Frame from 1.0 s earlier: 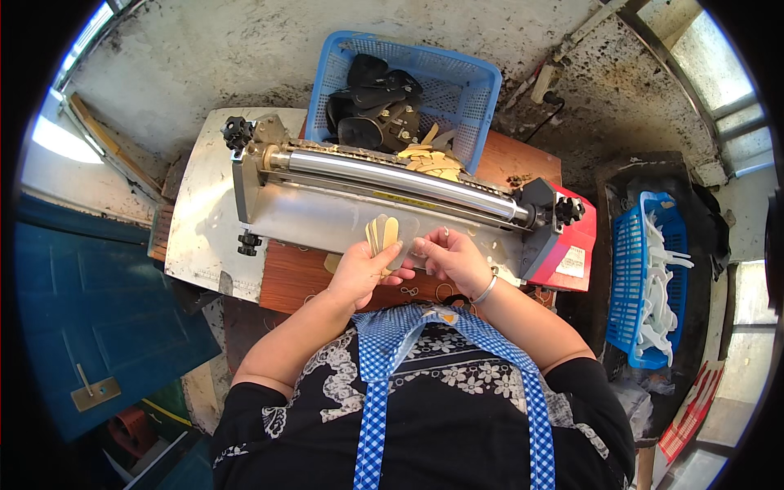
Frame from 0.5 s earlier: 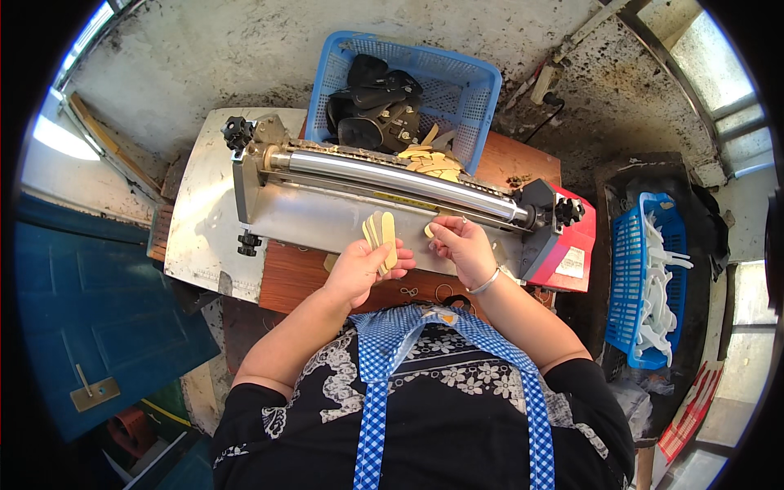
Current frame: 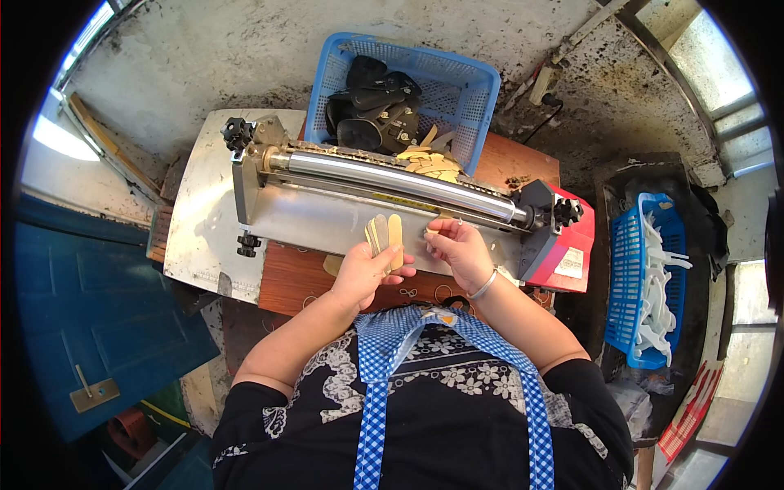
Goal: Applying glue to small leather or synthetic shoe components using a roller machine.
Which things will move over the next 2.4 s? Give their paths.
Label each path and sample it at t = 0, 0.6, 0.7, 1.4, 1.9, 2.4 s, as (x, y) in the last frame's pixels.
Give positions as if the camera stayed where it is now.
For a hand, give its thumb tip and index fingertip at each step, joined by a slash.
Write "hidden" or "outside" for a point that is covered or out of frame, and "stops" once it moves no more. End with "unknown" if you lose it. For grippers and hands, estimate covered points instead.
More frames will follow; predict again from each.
grey-backed oblong strip: (432, 235) (434, 243) (434, 244) (436, 253) hidden hidden
tan oblong strip: (396, 239) (412, 238) (422, 238) hidden hidden hidden
tan oblong strip: hidden hidden hidden (384, 245) (407, 245) (420, 243)
right hand: (426, 237)/(428, 232) (414, 247)/(413, 251) (426, 239)/(423, 248) (430, 240)/(433, 245) (418, 252)/(420, 250) (432, 224)/(432, 235)

